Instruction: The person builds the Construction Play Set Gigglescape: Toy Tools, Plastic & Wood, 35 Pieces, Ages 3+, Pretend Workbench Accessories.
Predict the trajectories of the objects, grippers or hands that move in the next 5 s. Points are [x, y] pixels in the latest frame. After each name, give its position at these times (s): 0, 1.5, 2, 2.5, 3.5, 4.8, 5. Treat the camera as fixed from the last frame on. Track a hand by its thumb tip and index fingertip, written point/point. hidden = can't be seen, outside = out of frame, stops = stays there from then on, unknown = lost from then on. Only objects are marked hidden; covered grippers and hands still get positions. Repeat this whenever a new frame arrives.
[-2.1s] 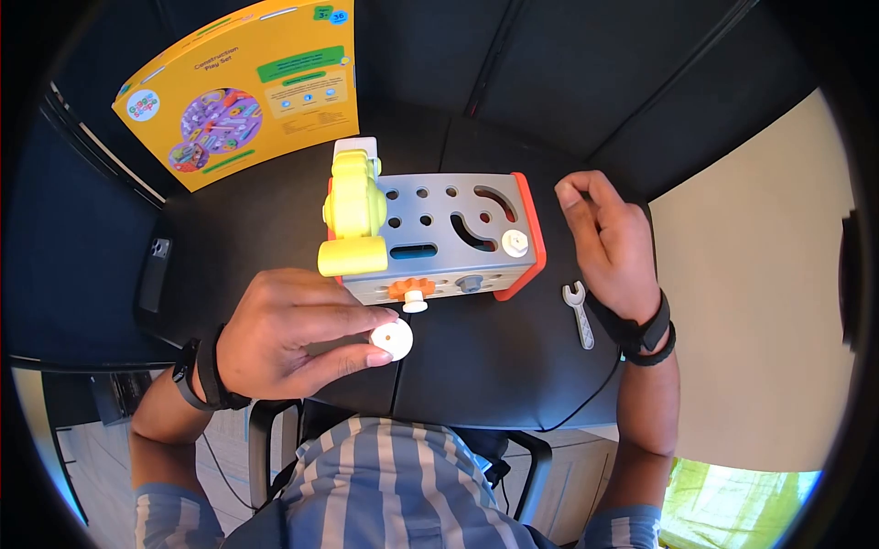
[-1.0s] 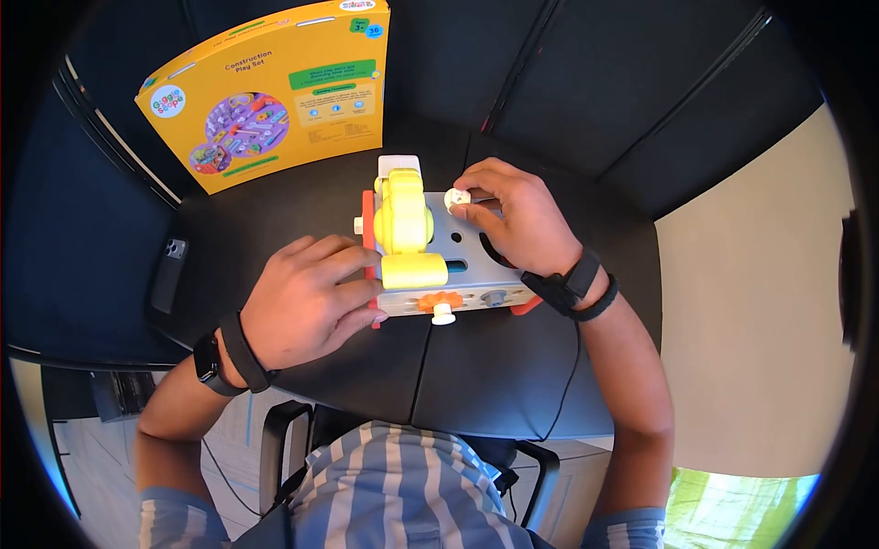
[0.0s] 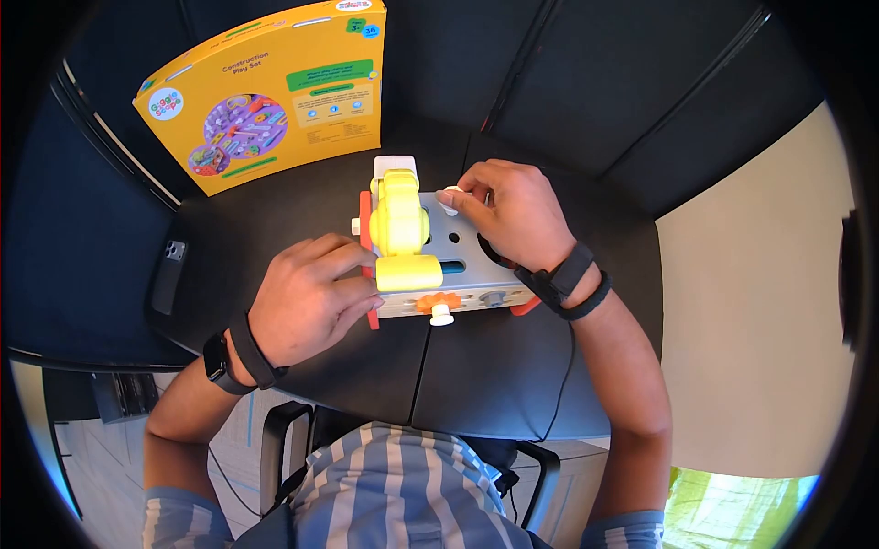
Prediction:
white toy bolt: [450, 199] [451, 200] [450, 199] [454, 202] [448, 207] [434, 208] [432, 207]
left hand: [376, 299]/[382, 271] [376, 298]/[384, 271] [377, 297]/[383, 268] [375, 297]/[383, 269] [370, 296]/[377, 271] [341, 272]/[324, 229] [351, 272]/[331, 228]
right hand: [449, 196]/[465, 195] [457, 198]/[457, 190] [442, 199]/[472, 199] [450, 188]/[481, 194] [500, 163]/[502, 183] [569, 340]/[590, 332] [559, 350]/[571, 345]

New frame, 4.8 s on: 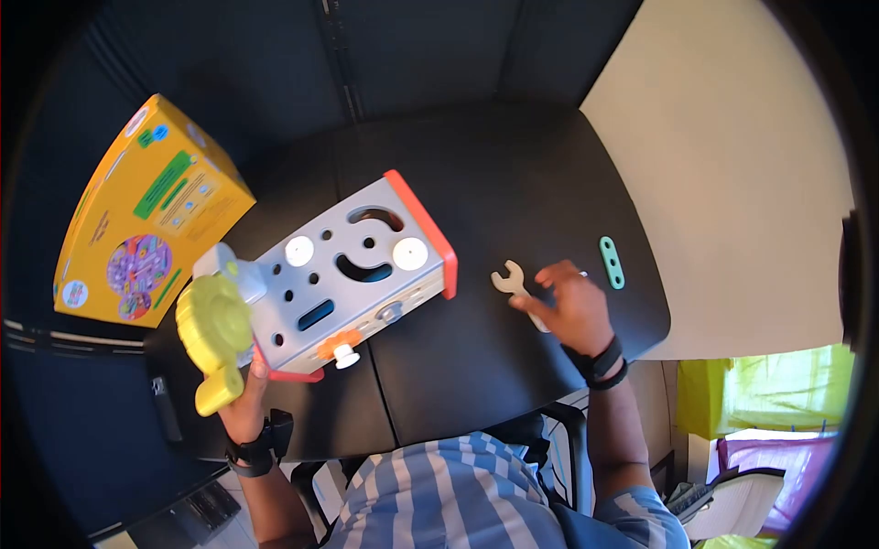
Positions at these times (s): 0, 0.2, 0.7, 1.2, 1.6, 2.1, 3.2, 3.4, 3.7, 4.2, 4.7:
toy workbench with yellow saw: [343, 274] [343, 277] [344, 276] [356, 297] [356, 301] [360, 310] [361, 320] [357, 319] [355, 318] [365, 315] [372, 344]
white toy bolt: [299, 250] [297, 251] [302, 251] [326, 262] [329, 267] [335, 275] [337, 285] [334, 284] [331, 284] [345, 278] [378, 298]
white toy wrench: [522, 292] [520, 294] [517, 245] [465, 261] [451, 267] [442, 296] [462, 303] [462, 304] [468, 310] [478, 302] [482, 281]
left hand: [253, 357]/[226, 324] [260, 353]/[231, 320] [270, 335]/[247, 303] [276, 324]/[254, 286] [276, 323]/[267, 288] [277, 315]/[257, 260] [279, 311]/[265, 261] [277, 307]/[265, 258] [272, 306]/[262, 255] [275, 314]/[254, 275] [294, 299]/[288, 288]
right hand: [521, 298]/[543, 277] [521, 308]/[532, 295] [541, 248]/[518, 232] [469, 252]/[459, 250] [448, 261]/[438, 258] [450, 295]/[443, 283] [475, 385]/[435, 329] [467, 383]/[433, 331] [458, 383]/[432, 329] [479, 324]/[441, 309] [484, 290]/[459, 271]

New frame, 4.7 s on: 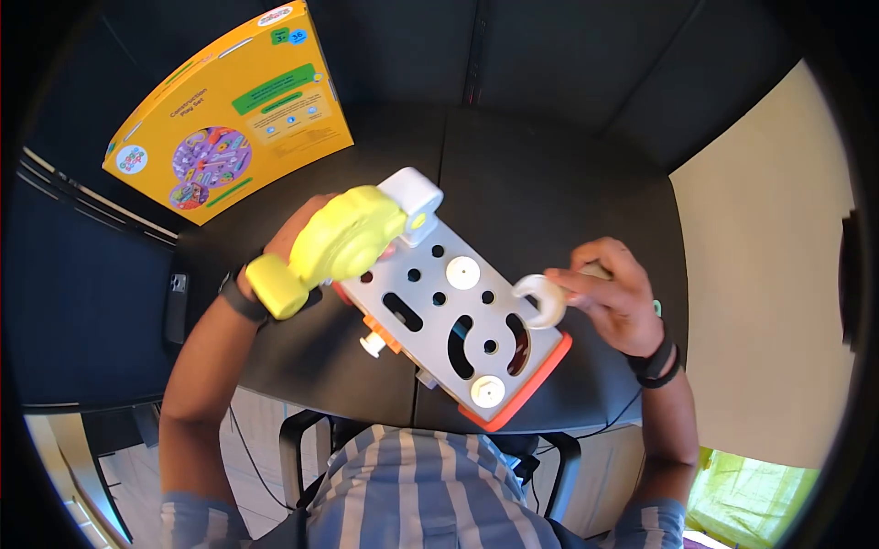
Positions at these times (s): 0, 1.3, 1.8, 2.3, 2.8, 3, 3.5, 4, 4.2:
toy workbench with yellow saw: [442, 313] [451, 341] [449, 337] [451, 339] [445, 353] [439, 358] [440, 359] [448, 268] [463, 243]
white toy bolt: [463, 272] [480, 320] [481, 322] [481, 323] [476, 344] [472, 349] [471, 345] [449, 218] [441, 210]
white toy wrench: [566, 291] [516, 296] [507, 280] [500, 276] [506, 303] [506, 309] [514, 330] [672, 314] [633, 356]
left hand: [386, 242]/[379, 231] [403, 285]/[436, 241] [411, 279]/[457, 223] [409, 287]/[446, 238] [426, 297]/[466, 242] [423, 292]/[465, 242] [402, 299]/[454, 248] [378, 263]/[356, 218] [407, 337]/[346, 272]
right hand: [563, 300]/[551, 273] [525, 356]/[493, 320] [523, 337]/[490, 302] [512, 325]/[487, 301] [514, 375]/[485, 327] [501, 377]/[477, 329] [499, 383]/[491, 325] [653, 331]/[672, 295] [623, 371]/[635, 353]

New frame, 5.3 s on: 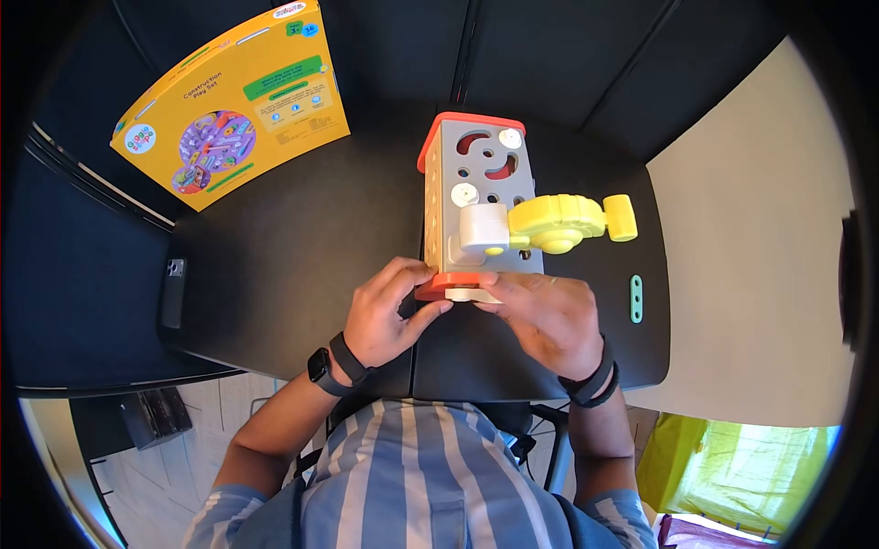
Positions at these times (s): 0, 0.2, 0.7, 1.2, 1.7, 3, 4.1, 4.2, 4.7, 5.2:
white toy wrench: [479, 295] [494, 293] [482, 315] [481, 359] [557, 325] [509, 288] [473, 298] [469, 299] [507, 325] [490, 308]
left hand: [445, 304]/[429, 271] [443, 298]/[427, 273] [450, 310]/[433, 277] [424, 298]/[436, 280] [443, 299]/[443, 276] [441, 292]/[437, 275] [444, 290]/[443, 275] [444, 291]/[443, 275] [444, 289]/[443, 272] [447, 287]/[448, 270]
right hand: [495, 305]/[486, 278] [507, 302]/[519, 271] [493, 323]/[507, 326] [496, 399]/[479, 415] [571, 336]/[574, 312] [532, 294]/[545, 278] [495, 316]/[480, 290] [507, 310]/[494, 286] [550, 330]/[548, 322] [518, 298]/[499, 282]

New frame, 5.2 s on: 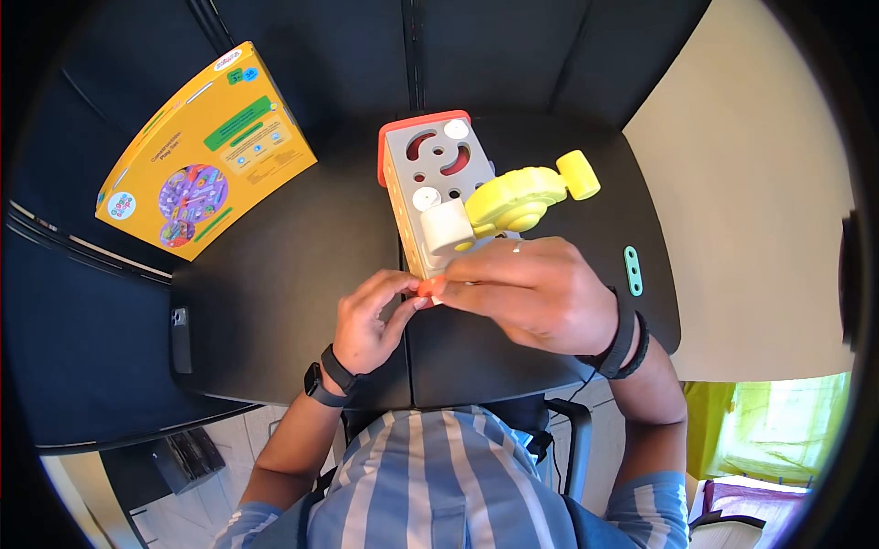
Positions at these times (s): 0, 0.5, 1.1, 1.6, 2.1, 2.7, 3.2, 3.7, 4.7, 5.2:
toy workbench with yellow saw: [446, 206] [448, 206] [447, 207] [440, 217] [365, 220] [377, 223] [394, 234] [401, 236] [413, 234] [413, 234]
white toy bolt: [426, 199] [426, 199] [426, 199] [413, 208] [331, 188] [344, 184] [368, 190] [372, 194] [386, 199] [386, 199]
white toy wrench: [465, 310] [445, 296] [472, 286] [617, 321] [585, 248] [562, 252] stops
teal three-hole strip: [633, 270] [633, 270] [633, 270] [633, 270] [633, 270] [633, 270] [638, 265] [588, 237] [329, 258] [334, 261]
left hand: [420, 297]/[416, 280] [419, 296]/[416, 281] [419, 296]/[415, 277] [385, 304]/[384, 281] [293, 269]/[265, 200] [299, 226]/[277, 185] [310, 236]/[299, 200] [331, 272]/[310, 222] [313, 272]/[303, 238] [314, 271]/[304, 242]
right hand: [474, 301]/[446, 289] [478, 290]/[461, 279] [505, 281]/[499, 269] [669, 316]/[704, 291] [629, 227]/[632, 201] [598, 286]/[605, 271] [637, 277]/[645, 266] [593, 272]/[603, 248] [349, 334]/[338, 325] [381, 408]/[448, 423]

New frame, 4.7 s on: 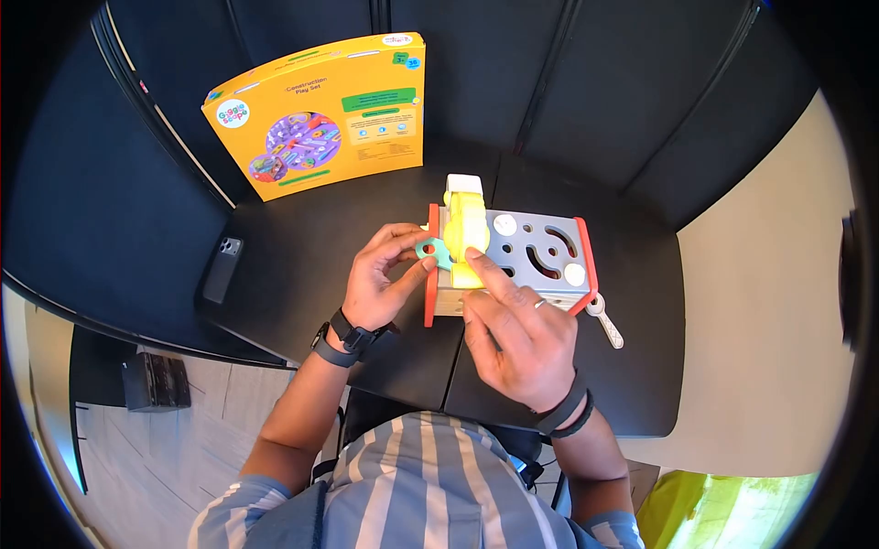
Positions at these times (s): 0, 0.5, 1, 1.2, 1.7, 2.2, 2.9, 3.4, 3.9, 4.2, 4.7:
teal three-hole strip: [442, 255] [448, 259] [457, 258] [460, 262] [457, 262] [459, 262] [444, 256] [442, 249] [448, 257] [479, 356] [545, 359]
left hand: [427, 261]/[432, 229] [431, 261]/[433, 232] [428, 261]/[432, 233] [432, 257]/[432, 229] [427, 256]/[427, 229] [430, 259]/[431, 231] [433, 257]/[433, 228] [430, 257]/[429, 225] [429, 249]/[424, 228] [447, 336]/[450, 314] [464, 305]/[470, 269]
right hand: [473, 323]/[473, 312] [481, 392]/[533, 416] [464, 341]/[491, 309] [466, 342]/[489, 309] [478, 400]/[530, 407] [463, 417]/[522, 408] [480, 397]/[511, 356] [503, 372]/[566, 388] [487, 323]/[504, 311] [488, 375]/[487, 346] [559, 369]/[562, 352]

